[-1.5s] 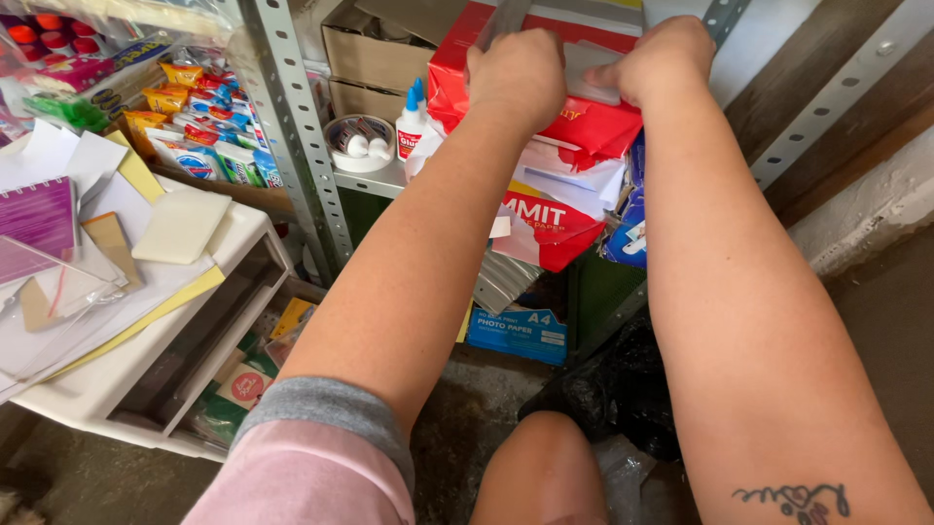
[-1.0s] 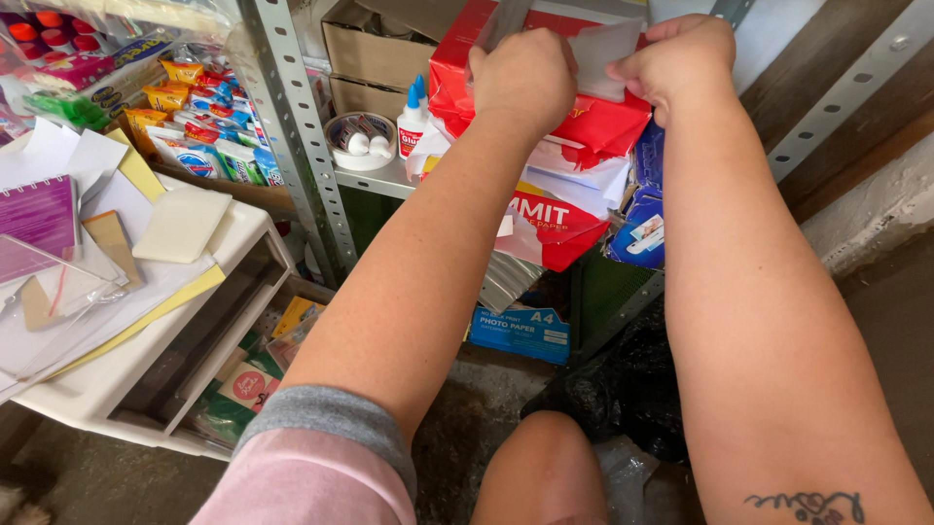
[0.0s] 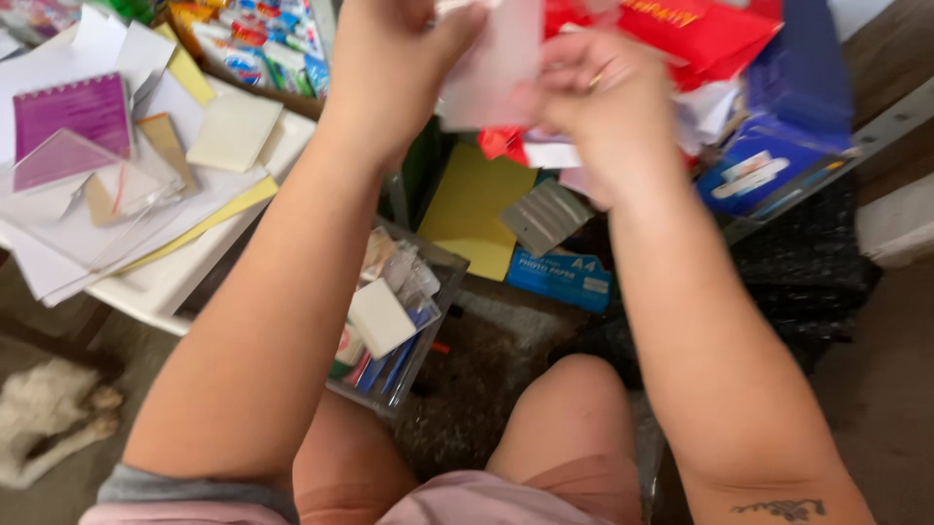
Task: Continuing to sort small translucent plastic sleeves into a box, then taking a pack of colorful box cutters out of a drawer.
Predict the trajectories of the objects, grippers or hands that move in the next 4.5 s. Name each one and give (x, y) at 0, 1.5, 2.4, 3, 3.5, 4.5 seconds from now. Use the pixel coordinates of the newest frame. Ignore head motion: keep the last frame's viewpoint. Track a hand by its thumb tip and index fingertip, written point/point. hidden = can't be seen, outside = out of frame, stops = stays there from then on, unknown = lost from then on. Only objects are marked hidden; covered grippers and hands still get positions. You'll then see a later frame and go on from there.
translucent plastic sleeve: (493, 61) (385, 337) (393, 318) hidden hidden hidden
right hand: (517, 94)/(540, 61) (391, 315)/(387, 267) (426, 268)/(424, 229) outside outside outside

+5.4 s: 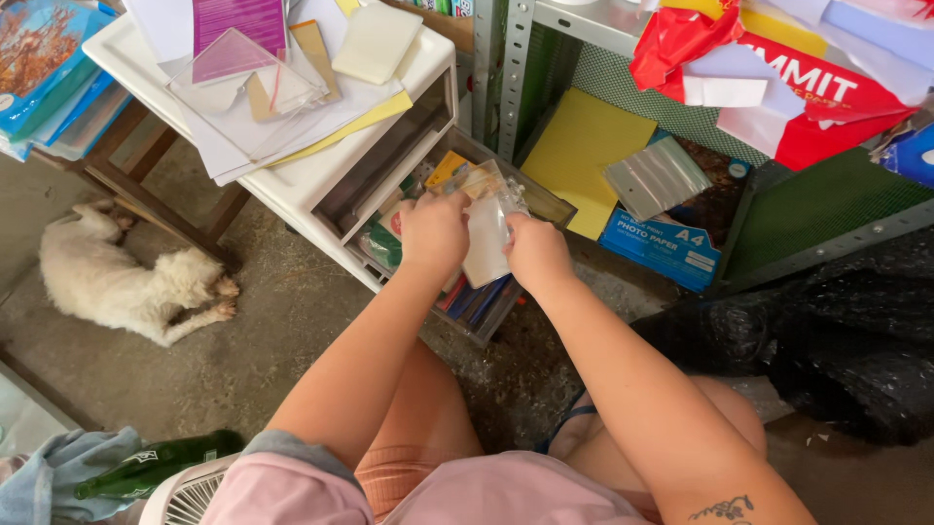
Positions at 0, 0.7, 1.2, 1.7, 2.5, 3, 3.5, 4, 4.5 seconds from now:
translucent plastic sleeve: (486, 233) (482, 255) (492, 260) (503, 256) (503, 256) (503, 256) (503, 256) hidden hidden
translucent plastic sleeve: hidden hidden hidden outside outside outside outside (478, 226) (477, 250)
left hand: (461, 218)/(462, 209) (461, 227)/(463, 222) (464, 229)/(464, 233) outside outside outside outside (448, 217)/(450, 202) (447, 221)/(450, 223)
right hand: (507, 251)/(507, 233) (501, 249)/(499, 249) (498, 226)/(504, 194) outside outside outside outside (510, 240)/(509, 220) (498, 259)/(494, 239)

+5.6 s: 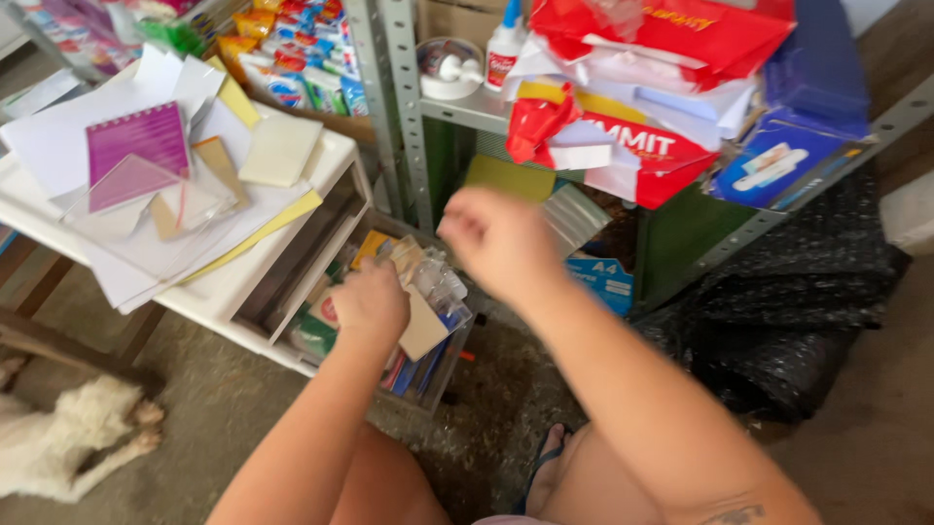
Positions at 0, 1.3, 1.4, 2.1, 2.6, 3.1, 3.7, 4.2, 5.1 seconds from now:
translucent plastic sleeve: hidden outside outside (574, 97) (415, 305) (413, 322) (419, 329) stops
left hand: (396, 293)/(385, 276) (685, 11)/outside (683, 12)/(692, 0) (511, 58)/(483, 69) (389, 292)/(395, 281) (390, 301)/(391, 296) (397, 296)/(397, 300) (403, 276)/(401, 275) (689, 2)/outside
right hand: (455, 225)/(454, 211) outside outside (602, 115)/(607, 79) (439, 308)/(431, 289) (437, 314)/(434, 311) (419, 308)/(418, 292) outside outside

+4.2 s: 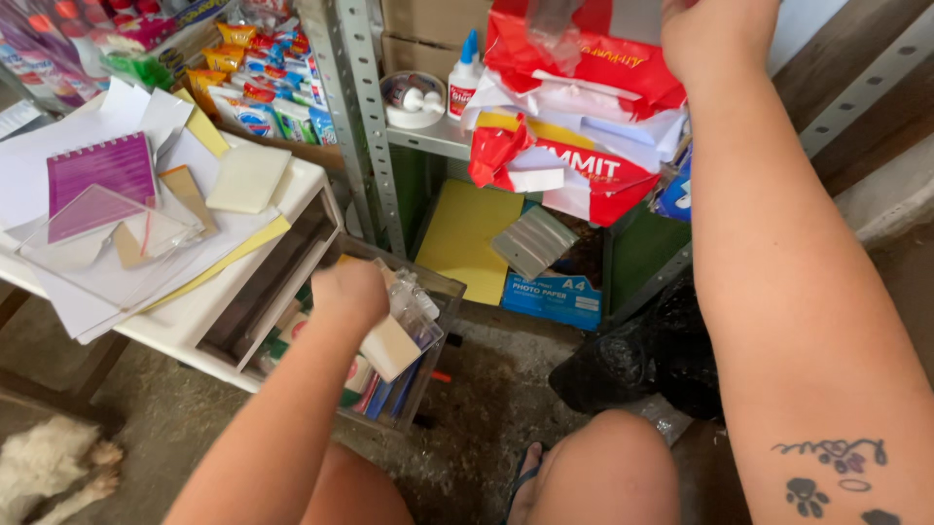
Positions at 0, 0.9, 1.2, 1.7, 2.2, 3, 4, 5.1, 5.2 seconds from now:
translucent plastic sleeve: (636, 17) (657, 7) (655, 10) outside (440, 179) (379, 341) (382, 345) hidden hidden
translucent plastic sleeve: hidden hidden hidden hidden hidden hidden (643, 38) (658, 18) (660, 19)
left hand: (370, 298)/(369, 297) (619, 43)/(627, 29) (619, 48)/(626, 38) (632, 13)/(631, 1) (415, 174)/(411, 112) (358, 329)/(359, 321) (397, 244)/(380, 245) (611, 66)/(619, 50) (613, 66)/(619, 51)
right hand: outside (630, 36)/(685, 20) (653, 20)/outside outside (465, 200)/(472, 170) (398, 331)/(395, 327) (476, 230)/(479, 227) (643, 35)/(682, 11) (646, 30)/(682, 6)

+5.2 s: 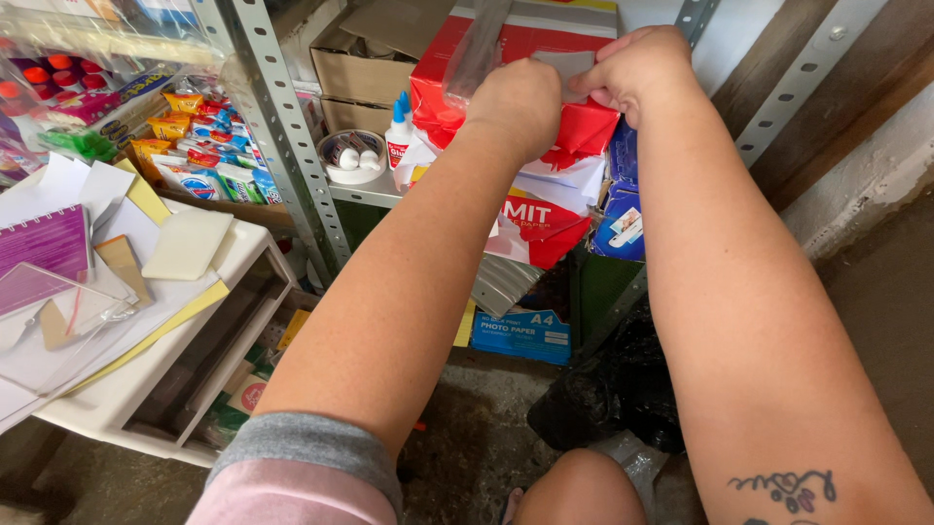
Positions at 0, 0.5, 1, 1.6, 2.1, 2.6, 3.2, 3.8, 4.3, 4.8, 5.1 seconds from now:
translucent plastic sleeve: (566, 74) (571, 72) (543, 90) (316, 361) (329, 402) (335, 417) (335, 408) stops
translucent plastic sleeve: hidden hidden hidden hidden hidden hidden (551, 87) (569, 73) (568, 70) (552, 55) (399, 218)
left hand: (537, 114)/(543, 100) (547, 110)/(556, 79) (510, 71)/(500, 65) (299, 353)/(297, 334) (307, 375)/(308, 373) (317, 382)/(321, 388) (420, 108)/(426, 109) (538, 92)/(555, 94) (544, 100)/(552, 91) (529, 59)/(521, 31) (372, 212)/(357, 169)
right hand: (562, 82)/(592, 59) (587, 81)/(606, 52) (573, 106)/(591, 76) (357, 363)/(357, 343) (359, 388)/(351, 377) (353, 387)/(354, 384) (579, 85)/(589, 93) (570, 71)/(599, 61) (571, 80)/(595, 63) (581, 72)/(588, 46) (441, 235)/(439, 208)

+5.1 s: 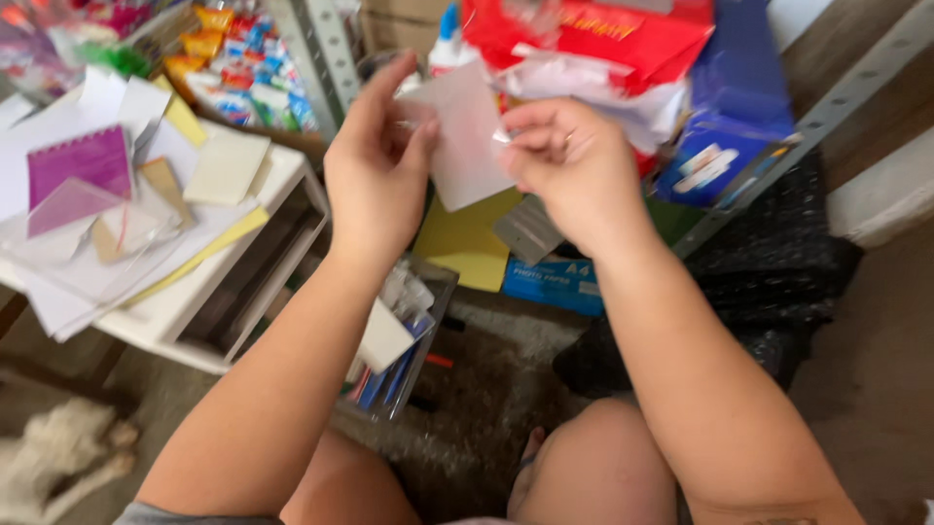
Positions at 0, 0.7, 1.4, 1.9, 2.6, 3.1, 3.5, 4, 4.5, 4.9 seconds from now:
translucent plastic sleeve: (463, 134) (375, 325) (373, 336) (377, 345) (377, 345) (377, 345) (377, 345) (377, 345) hidden hidden
translucent plastic sleeve: hidden hidden hidden hidden hidden outside outside (519, 71) (383, 315) (381, 334)
left hand: (430, 129)/(416, 76) (357, 310)/(356, 297) (353, 317)/(354, 316) (405, 232)/(380, 230) outside outside outside (492, 58)/outside (360, 303)/(366, 284) (370, 327)/(358, 302)
right hand: (501, 161)/(502, 130) (399, 326)/(397, 317) (383, 337)/(390, 317) (439, 233)/(440, 222) outside outside outside (546, 115)/(556, 80) (411, 312)/(404, 294) (399, 332)/(395, 316)

